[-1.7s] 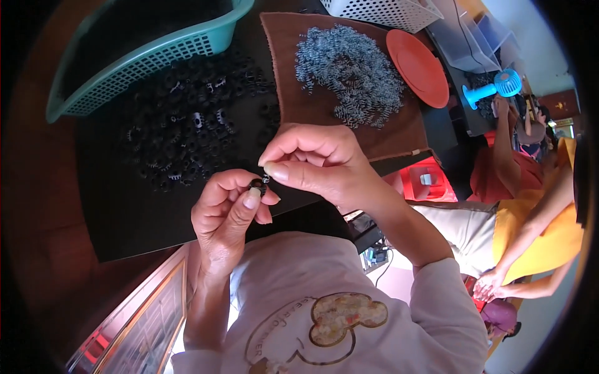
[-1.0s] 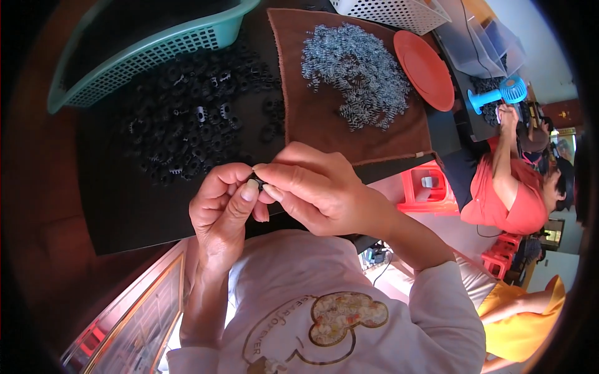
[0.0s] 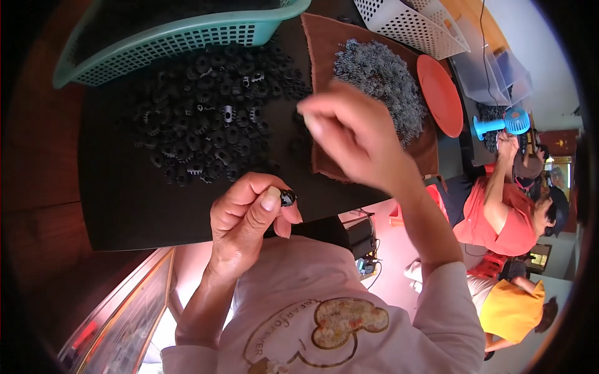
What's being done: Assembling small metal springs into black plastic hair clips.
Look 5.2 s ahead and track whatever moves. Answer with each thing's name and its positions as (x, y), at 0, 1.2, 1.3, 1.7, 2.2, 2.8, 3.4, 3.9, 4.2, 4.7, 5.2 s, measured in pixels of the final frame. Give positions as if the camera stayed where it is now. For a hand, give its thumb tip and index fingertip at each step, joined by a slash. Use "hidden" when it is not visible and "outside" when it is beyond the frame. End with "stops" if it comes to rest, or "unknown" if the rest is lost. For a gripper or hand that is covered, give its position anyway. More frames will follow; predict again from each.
black plastic toothed clip: (286, 198) (294, 198) (295, 197) (290, 194) (278, 187) (284, 192) (288, 194) (290, 187) (290, 188) (306, 200) (309, 208)
small black plastic insert: hidden hidden hidden (284, 126) (285, 175) (291, 188) (292, 191) (291, 182) hidden hidden hidden
left hand: (271, 195)/(289, 193) (281, 196)/(293, 197) (281, 196)/(293, 197) (276, 190)/(291, 192) (258, 181)/(279, 182) (266, 183)/(282, 189) (274, 184)/(285, 196) (277, 184)/(285, 191) (280, 188)/(288, 191) (293, 193)/(305, 201) (299, 199)/(306, 207)
right hand: (314, 124)/(305, 112) (299, 119)/(299, 113) (298, 121)/(297, 112) (288, 138)/(294, 127) (301, 180)/(296, 172) (305, 190)/(306, 185) (306, 195)/(307, 193) (305, 184)/(304, 180) (302, 184)/(303, 176) (302, 223)/(310, 178) (305, 205)/(328, 196)

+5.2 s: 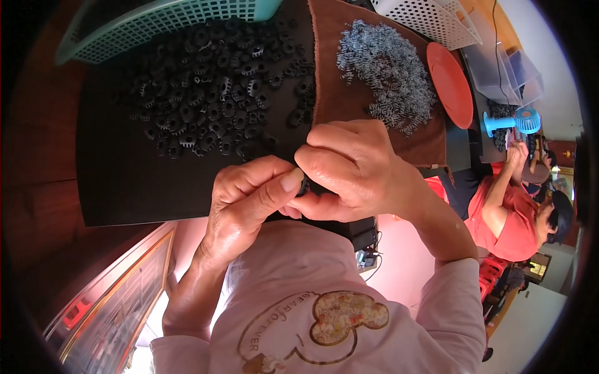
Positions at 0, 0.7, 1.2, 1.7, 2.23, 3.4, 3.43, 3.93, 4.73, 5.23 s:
black plastic toothed clip: (303, 184) (445, 87) (455, 81) stops
black plastic toothed clip: hidden hidden hidden (300, 120) (308, 149) (319, 164) stops
small metal spring: hidden hidden hidden hidden hidden hidden hidden (368, 115) (327, 158) hidden
left hand: (292, 174)/(301, 185) (289, 176)/(299, 183) (283, 175)/(296, 181) (287, 176)/(298, 184) (286, 193)/(285, 146) (323, 172)/(326, 158) (323, 172)/(326, 158) (319, 173)/(320, 162) (319, 171)/(322, 155) (319, 170)/(326, 158)
right hand: (299, 183)/(324, 174) (438, 98)/(451, 83) (453, 95)/(453, 86) (313, 129)/(321, 120) (312, 166)/(317, 136) (395, 133)/(389, 118) (395, 134)/(390, 119) (376, 127)/(379, 124) (338, 174)/(337, 160) (345, 182)/(332, 142)

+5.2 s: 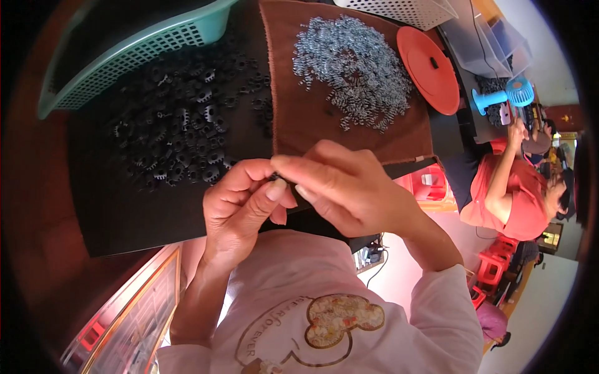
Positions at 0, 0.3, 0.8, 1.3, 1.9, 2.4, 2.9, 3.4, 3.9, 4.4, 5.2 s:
black plastic toothed clip: (278, 180) (283, 187) (259, 187) (242, 189) (238, 184) (243, 178) (242, 178) (247, 182) (244, 179) (246, 180) (253, 180)
left hand: (276, 186)/(285, 172) (268, 187)/(282, 174) (244, 186)/(261, 182) (229, 188)/(245, 186) (227, 182)/(242, 182) (223, 178)/(246, 172) (220, 179)/(245, 173) (230, 181)/(250, 183) (231, 179)/(248, 180) (235, 181)/(252, 181) (240, 179)/(257, 182)
right hand: (308, 194)/(277, 160) (290, 197)/(272, 173) (261, 120)/(257, 114) (250, 101)/(253, 98) (235, 102)/(244, 90) (267, 167)/(263, 160) (265, 175)/(267, 168) (266, 181)/(261, 176) (265, 176)/(257, 180) (267, 179)/(274, 184) (276, 171)/(273, 178)

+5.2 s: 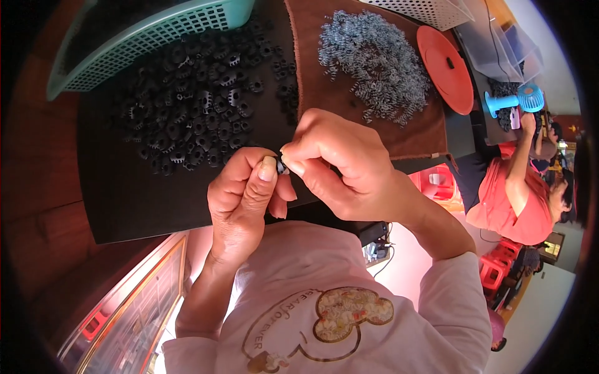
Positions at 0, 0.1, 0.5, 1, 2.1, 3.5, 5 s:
black plastic toothed clip: (281, 165) (281, 166) (289, 171) (298, 173) (293, 168) (301, 169) (304, 184)
left hand: (267, 164)/(282, 169) (268, 165)/(283, 169) (277, 170)/(288, 172) (289, 176)/(297, 176) (279, 171)/(287, 175) (288, 175)/(292, 171) (287, 174)/(303, 188)
right hand: (306, 158)/(304, 163) (305, 164)/(304, 164) (314, 167)/(314, 165) (317, 167)/(314, 162) (303, 174)/(299, 168) (311, 178)/(313, 176) (302, 197)/(323, 177)

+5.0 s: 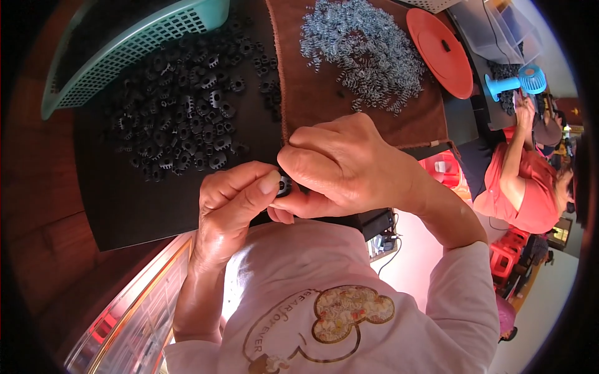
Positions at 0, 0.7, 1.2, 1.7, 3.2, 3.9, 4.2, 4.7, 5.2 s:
black plastic toothed clip: (283, 184) (445, 57) (443, 50) stops
black plastic toothed clip: hidden hidden hidden (244, 87) (253, 172) (257, 173) (252, 163) (249, 161) (247, 162)
small metal spring: hidden hidden hidden hidden hidden hidden (333, 57) (260, 150) (244, 152)
left hand: (270, 174)/(290, 186) (275, 176)/(294, 178) (280, 177)/(295, 183) (277, 176)/(293, 181) (231, 168)/(264, 175) (235, 171)/(267, 174) (230, 163)/(265, 168) (225, 160)/(262, 166) (220, 161)/(262, 167)
right hand: (290, 196)/(309, 174) (445, 64)/(451, 57) (387, 71)/(384, 58) (251, 94)/(259, 83) (347, 110)/(346, 99) (351, 80)/(349, 77) (345, 64)/(338, 57) (280, 132)/(268, 138) (265, 154)/(246, 146)

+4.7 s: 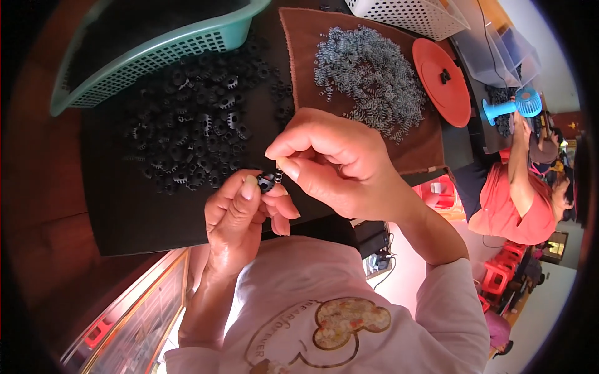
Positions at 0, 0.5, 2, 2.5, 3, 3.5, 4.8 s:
black plastic toothed clip: (265, 183) (263, 184) (276, 192) (275, 192) (264, 185) (260, 184) (269, 188)
small metal spring: (279, 175) (264, 176) hidden hidden hidden hidden hidden
small black plastic insert: hidden hidden (256, 98) (255, 96) (261, 112) (268, 174) (272, 180)
left hand: (243, 181)/(277, 188) (238, 181)/(276, 189) (259, 192)/(285, 195) (256, 189)/(284, 197) (247, 185)/(276, 190) (238, 185)/(271, 187) (250, 187)/(278, 196)
right hand: (298, 159)/(288, 164) (283, 178)/(267, 170) (271, 101)/(271, 97) (268, 99)/(259, 89) (262, 123)/(277, 110) (279, 170)/(282, 169) (282, 178)/(289, 180)

